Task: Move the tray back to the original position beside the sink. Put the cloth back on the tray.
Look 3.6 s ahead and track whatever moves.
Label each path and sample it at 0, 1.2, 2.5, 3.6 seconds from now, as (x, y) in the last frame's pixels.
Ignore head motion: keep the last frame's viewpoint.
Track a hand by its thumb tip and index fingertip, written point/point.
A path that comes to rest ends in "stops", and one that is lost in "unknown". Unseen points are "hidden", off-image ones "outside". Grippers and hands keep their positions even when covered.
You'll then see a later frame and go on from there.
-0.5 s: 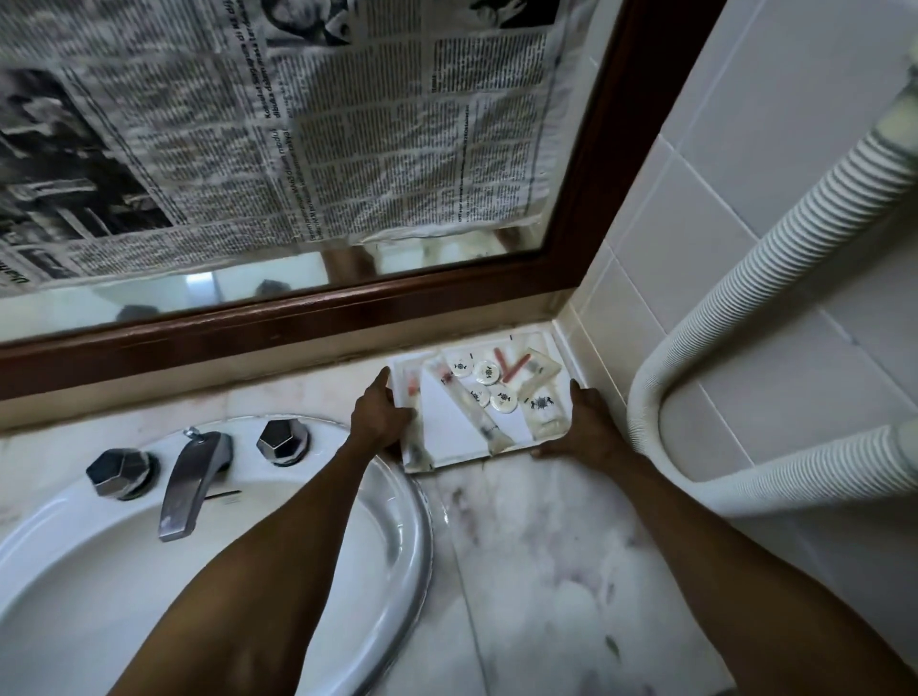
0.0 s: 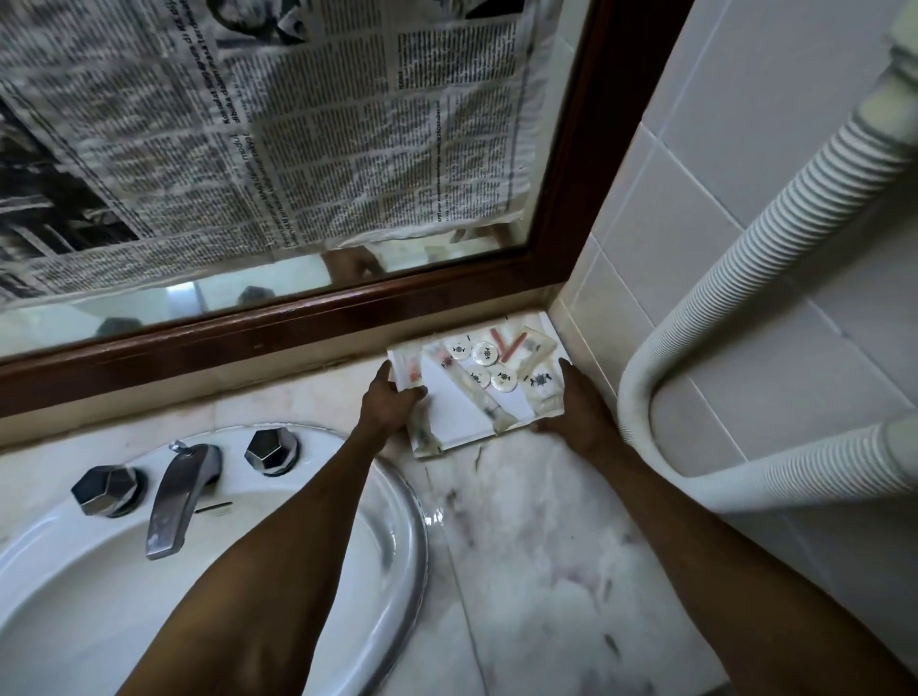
white tray with toiletries: (478, 382) (340, 477) hidden hidden
left hand: (424, 388)/(389, 362) outside outside outside
right hand: (533, 432)/(567, 366) (5, 554)/outside outside outside

